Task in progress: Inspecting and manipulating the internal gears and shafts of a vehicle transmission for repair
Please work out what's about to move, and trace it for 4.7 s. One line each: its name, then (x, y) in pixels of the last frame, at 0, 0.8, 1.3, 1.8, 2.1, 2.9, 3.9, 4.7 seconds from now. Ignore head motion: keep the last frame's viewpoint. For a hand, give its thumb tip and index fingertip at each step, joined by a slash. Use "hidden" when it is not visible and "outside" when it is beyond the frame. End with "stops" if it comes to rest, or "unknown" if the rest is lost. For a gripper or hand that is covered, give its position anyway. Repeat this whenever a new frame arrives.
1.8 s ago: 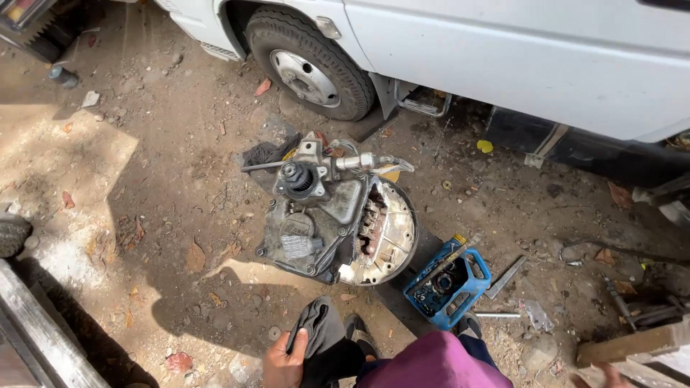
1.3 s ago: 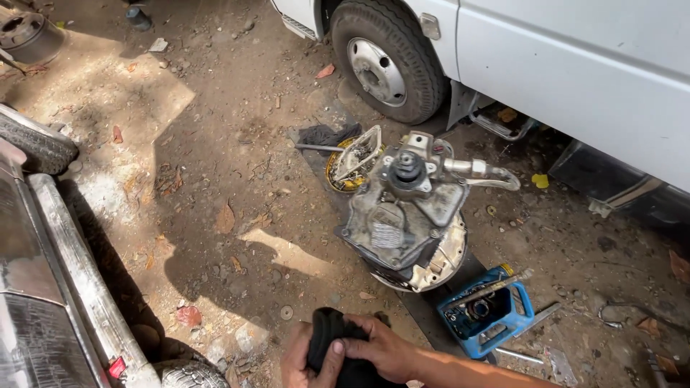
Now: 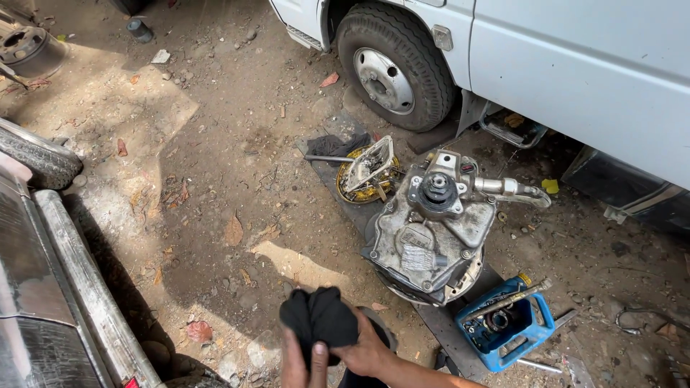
black rag: (319, 318) (224, 232) (248, 196) (281, 155) (306, 149) (327, 183) (332, 185) (328, 176)
silver metal transmission cover: (370, 164) (370, 164) (370, 164) (370, 164) (370, 164) (378, 177) (380, 183) (395, 182)
left hand: (321, 349)/(290, 318) (229, 234)/(224, 225) (237, 192)/(236, 188) (273, 152)/(275, 151) (309, 142)/(311, 152) (338, 184)/(337, 186) (334, 191)/(331, 189) (332, 179)/(325, 180)
right hand: (320, 348)/(331, 301) (238, 257)/(239, 239) (290, 197)/(291, 197) (362, 201)/(365, 202) (358, 195)/(360, 195) (396, 176)/(404, 171) (398, 176)/(408, 178) (373, 198)/(379, 200)

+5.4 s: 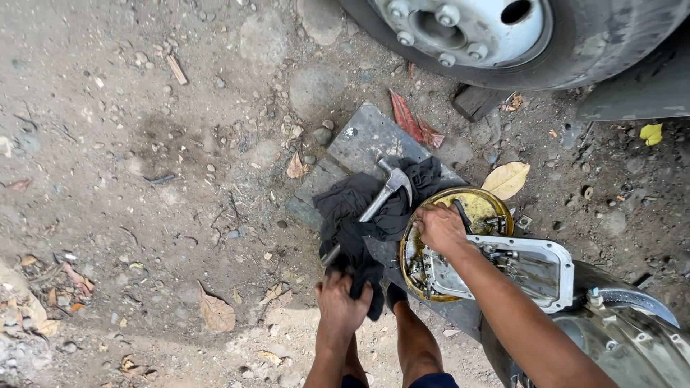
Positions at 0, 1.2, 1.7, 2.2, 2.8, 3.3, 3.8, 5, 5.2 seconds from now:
black rag: (356, 262) outside outside hidden hidden outside outside outside outside
left hand: (368, 286)/(360, 291) outside unknown
right hand: (420, 222)/(420, 218) outside outside outside outside outside outside outside outside

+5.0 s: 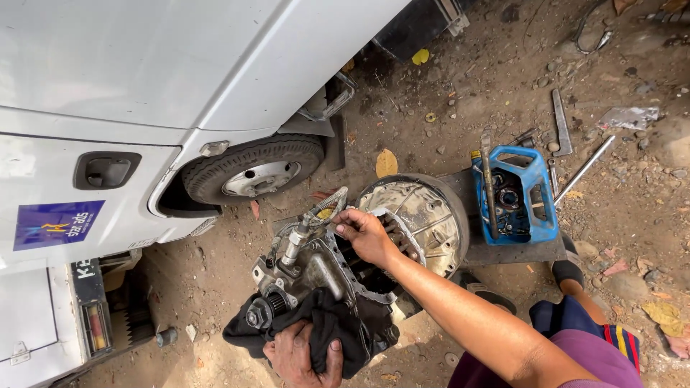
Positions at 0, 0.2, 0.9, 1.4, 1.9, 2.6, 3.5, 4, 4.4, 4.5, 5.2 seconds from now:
small thin metal tool: (332, 226) (330, 229) (329, 229) (328, 231) (329, 235) (327, 230) (327, 240) (325, 241) (327, 247) (323, 242) (326, 250)
right hand: (338, 230)/(334, 225) (338, 234)/(334, 233) (334, 232)/(332, 229) (335, 234)/(333, 231) (337, 239)/(334, 235) (332, 233)/(330, 230) (333, 241)/(331, 240) (331, 245)/(329, 243) (333, 250)/(330, 248) (330, 245)/(328, 242) (332, 250)/(330, 248)

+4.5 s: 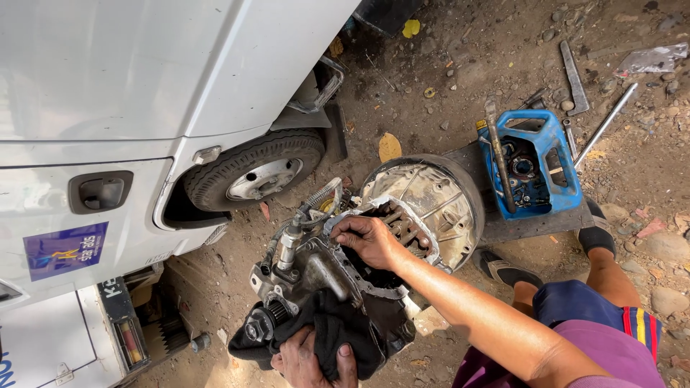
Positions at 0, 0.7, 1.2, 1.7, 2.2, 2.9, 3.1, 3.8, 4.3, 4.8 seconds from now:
small thin metal tool: (330, 237) (333, 245) (337, 246) (329, 230) (336, 240) (336, 240) (334, 239) (344, 250) (345, 252) (347, 255)
right hand: (338, 240)/(335, 237) (340, 245)/(338, 243) (342, 248)/(339, 246) (333, 234)/(331, 231) (340, 239)/(337, 236) (341, 241)/(338, 239) (342, 241)/(337, 238) (351, 250)/(345, 246) (351, 252)/(346, 248) (356, 256)/(347, 254)

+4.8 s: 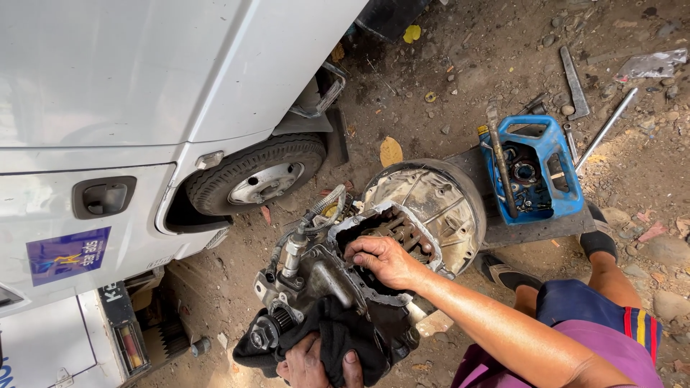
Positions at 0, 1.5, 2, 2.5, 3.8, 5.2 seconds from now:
black rag: (321, 332) (306, 332) (320, 339) (312, 348) (298, 350) (301, 348)
small thin metal tool: (349, 261) hidden hidden hidden (347, 262) (347, 244)
left hand: (356, 355)/(332, 333) (344, 344)/(318, 332) (353, 342)/(326, 331) (355, 343)/(330, 333) (346, 343)/(322, 333) (346, 345)/(323, 334)
right hand: (357, 261)/(349, 259) outside outside (507, 219)/(508, 225) (350, 267)/(350, 262) (355, 243)/(353, 232)

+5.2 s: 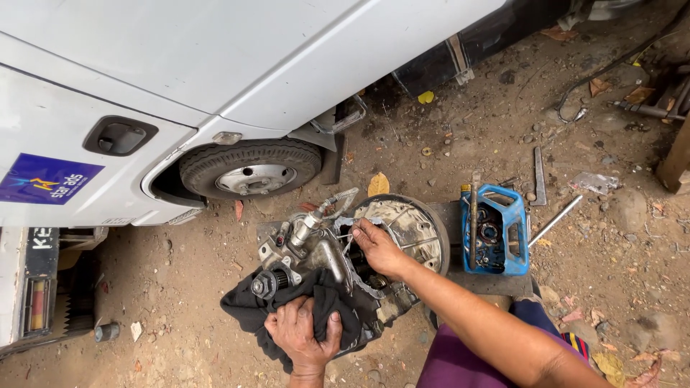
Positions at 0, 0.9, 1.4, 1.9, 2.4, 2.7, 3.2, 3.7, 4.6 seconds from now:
small thin metal tool: (347, 234) (347, 258) (360, 255) (356, 262) (353, 268) (366, 276) (376, 249) (360, 252) hidden
right hand: (356, 234)/(354, 226) (349, 260)/(354, 261) (371, 247)/(375, 255) (360, 236)/(359, 243) (354, 273)/(358, 273) (380, 281)/(385, 280) (383, 252)/(385, 239) (347, 256)/(351, 261) (667, 299)/(680, 322)

